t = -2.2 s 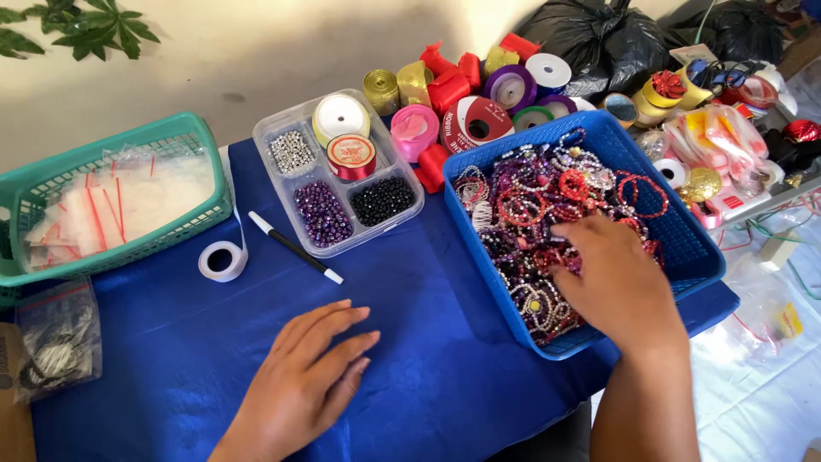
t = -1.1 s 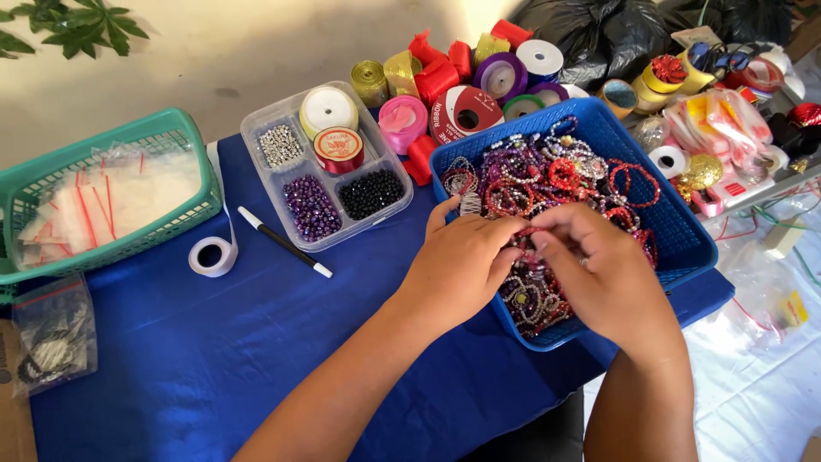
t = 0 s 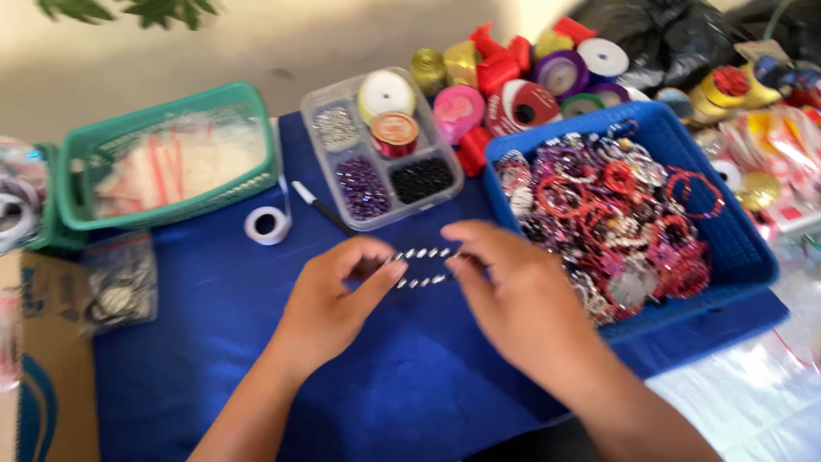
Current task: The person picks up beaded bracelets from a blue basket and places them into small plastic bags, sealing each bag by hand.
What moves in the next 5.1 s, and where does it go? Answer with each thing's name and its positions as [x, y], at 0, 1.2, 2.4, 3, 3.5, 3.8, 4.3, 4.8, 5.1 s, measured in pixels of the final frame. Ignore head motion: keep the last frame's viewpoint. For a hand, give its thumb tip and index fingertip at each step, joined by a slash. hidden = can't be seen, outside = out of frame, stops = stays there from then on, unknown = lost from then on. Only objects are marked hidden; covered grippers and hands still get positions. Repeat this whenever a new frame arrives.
black and silver beaded bracelet: [422, 267] [344, 282] [362, 290] [352, 280] [357, 296] [349, 289] [358, 298] [351, 298] [352, 300]
left hand: [399, 270]/[393, 268] [326, 273]/[323, 268] [351, 297]/[352, 289] [352, 279]/[347, 274] [354, 308]/[354, 299] [350, 296]/[345, 280] [349, 306]/[347, 282] [332, 302]/[332, 275] [340, 316]/[341, 295]
right hand: [454, 263]/[453, 230] [364, 282]/[365, 272] [379, 273]/[370, 295] [376, 271]/[367, 288] [372, 297]/[375, 294] [367, 303]/[363, 289] [371, 308]/[375, 308] [378, 302]/[370, 266] [364, 327]/[360, 301]

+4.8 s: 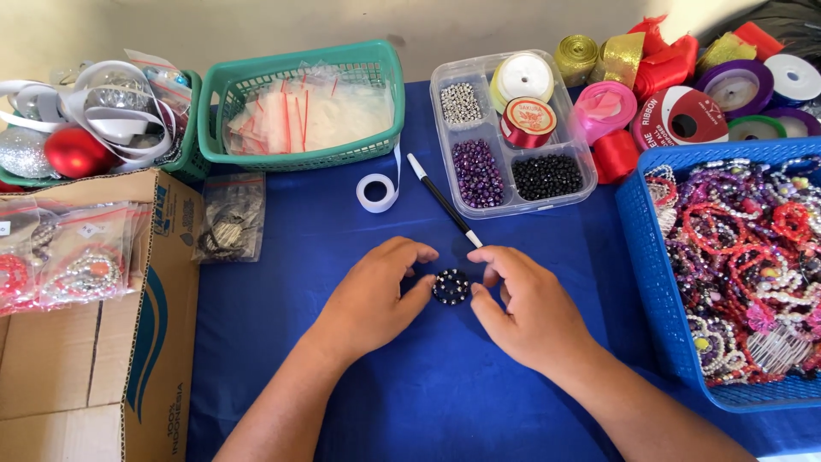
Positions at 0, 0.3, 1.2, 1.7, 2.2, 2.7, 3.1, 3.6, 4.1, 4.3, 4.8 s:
small clear zip bag: hidden hidden hidden hidden hidden [319, 77] [412, 194] [432, 209] [430, 207] [430, 203] [432, 213]
left hand: [432, 285]/[434, 258] [434, 301]/[440, 281] [432, 300]/[433, 268] [371, 226]/[358, 229] [336, 210]/[337, 194] [338, 201]/[339, 190] [397, 219]/[404, 203] [443, 247]/[448, 243] [441, 252]/[448, 237] [441, 250]/[447, 231] [445, 256]/[444, 238]
right hand: [474, 296]/[473, 258] [457, 318]/[458, 291] [452, 315]/[469, 278] [381, 270]/[392, 246] [300, 134]/[329, 126] [332, 80]/[337, 87] [418, 218]/[422, 212] [460, 247]/[461, 238] [453, 254]/[453, 239] [454, 252]/[451, 243] [452, 261]/[453, 254]

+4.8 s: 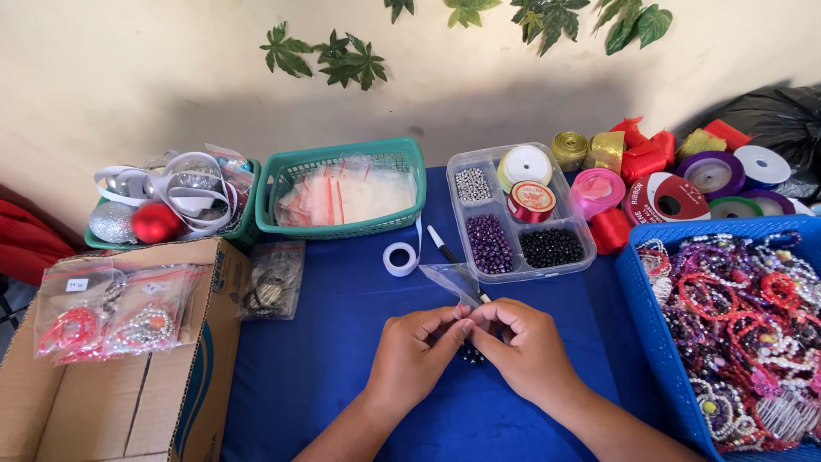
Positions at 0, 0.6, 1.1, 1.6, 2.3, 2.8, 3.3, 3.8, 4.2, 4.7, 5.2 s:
black and silver beaded bracelet: [471, 352] [471, 352] [471, 352] [471, 352] [473, 345] [469, 347] [461, 348] [464, 358] [463, 363] [460, 324] [466, 311]
small clear zip bag: [453, 285] [452, 288] [457, 299] [441, 321] [428, 344] [442, 352] [446, 355] [435, 374] [429, 397] [441, 361] [464, 340]
left hand: [466, 325]/[464, 309] [458, 324]/[458, 320] [448, 332]/[432, 339] [463, 355]/[442, 271] [441, 384]/[434, 293] [456, 392]/[451, 295] [465, 392]/[451, 294] [453, 363]/[440, 286] [459, 372]/[442, 307] [451, 318]/[442, 286] [443, 305]/[462, 305]
right hand: [472, 329]/[472, 323] [468, 328]/[472, 324] [482, 314]/[491, 308] [481, 327]/[468, 306] [471, 376]/[471, 323] [467, 366]/[459, 321] [469, 347]/[469, 314] [474, 342]/[466, 312] [475, 346]/[461, 320] [472, 334]/[467, 314] [491, 310]/[482, 287]

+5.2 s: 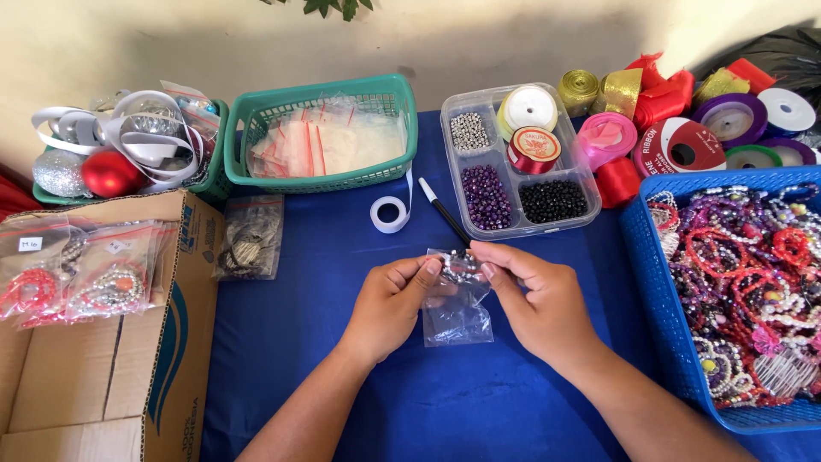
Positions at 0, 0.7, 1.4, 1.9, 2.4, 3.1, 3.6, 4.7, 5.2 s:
black and silver beaded bracelet: [459, 269] [433, 310] [445, 309] [454, 293] [455, 295] [458, 298] [454, 310] [455, 327] [450, 349]
small clear zip bag: [457, 300] [444, 308] [462, 284] [455, 260] [462, 264] [458, 267] [454, 273] [453, 298] [451, 320]
left hand: [434, 263]/[455, 264] [432, 265]/[454, 259] [467, 311]/[470, 301] [448, 278]/[457, 275] [450, 283]/[454, 283] [448, 284]/[451, 285] [445, 294]/[434, 262] [445, 306]/[443, 292] [446, 335]/[442, 281]
right hand: [486, 269]/[477, 245] [466, 292]/[464, 266] [495, 261]/[484, 261] [471, 283]/[462, 275] [468, 289]/[461, 283] [471, 286]/[468, 269] [468, 290]/[467, 278] [464, 310]/[460, 291] [461, 338]/[460, 274]

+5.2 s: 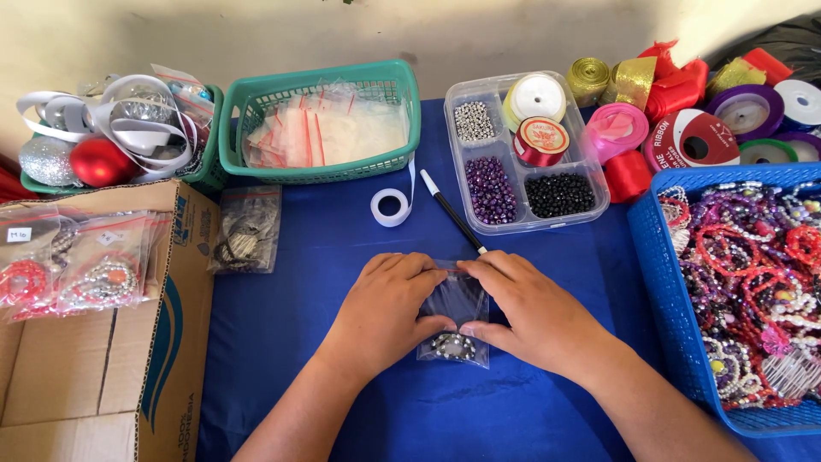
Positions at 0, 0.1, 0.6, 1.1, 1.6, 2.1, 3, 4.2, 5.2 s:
black and silver beaded bracelet: [453, 345] [452, 347] [452, 345] [450, 345] [451, 342] [449, 345] [442, 339] [364, 338] [245, 243]
small clear zip bag: [454, 314] [453, 315] [453, 313] [452, 313] [451, 311] [449, 311] [444, 304] [365, 305] [253, 221]
left hand: [449, 330]/[445, 275] [450, 332]/[444, 274] [450, 330]/[442, 268] [449, 327]/[436, 271] [448, 325]/[436, 265] [446, 327]/[435, 266] [442, 323]/[434, 253] [357, 323]/[314, 303] [214, 228]/[202, 200]
right hand: [464, 333]/[464, 267] [463, 334]/[463, 267] [465, 332]/[456, 270] [465, 333]/[454, 270] [459, 326]/[454, 268] [460, 327]/[453, 272] [460, 328]/[446, 262] [464, 317]/[457, 255] [458, 321]/[458, 258]

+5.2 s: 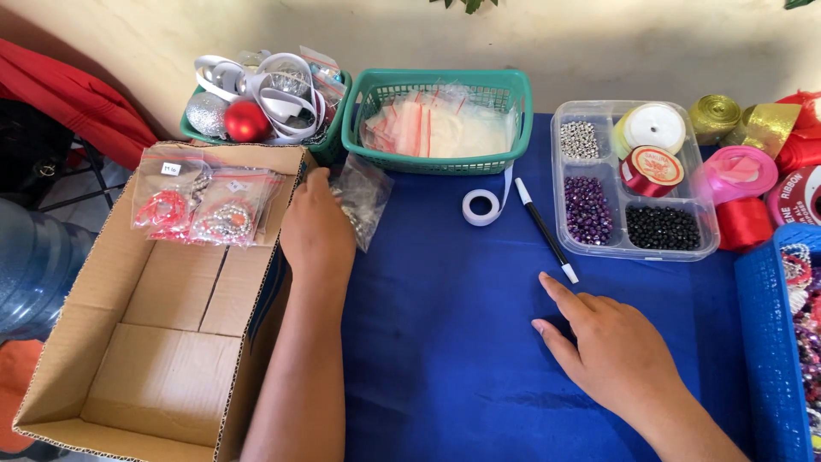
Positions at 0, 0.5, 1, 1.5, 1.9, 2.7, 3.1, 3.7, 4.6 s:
small clear zip bag: [359, 200] [357, 187] stops
left hand: [328, 199]/[323, 174] [361, 208]/[343, 204] [376, 216]/[350, 210] [346, 210]/[353, 199] [367, 222]/[356, 202] [362, 224]/[358, 205] [364, 224]/[356, 202] [362, 223]/[357, 203] [382, 222]/[348, 193]

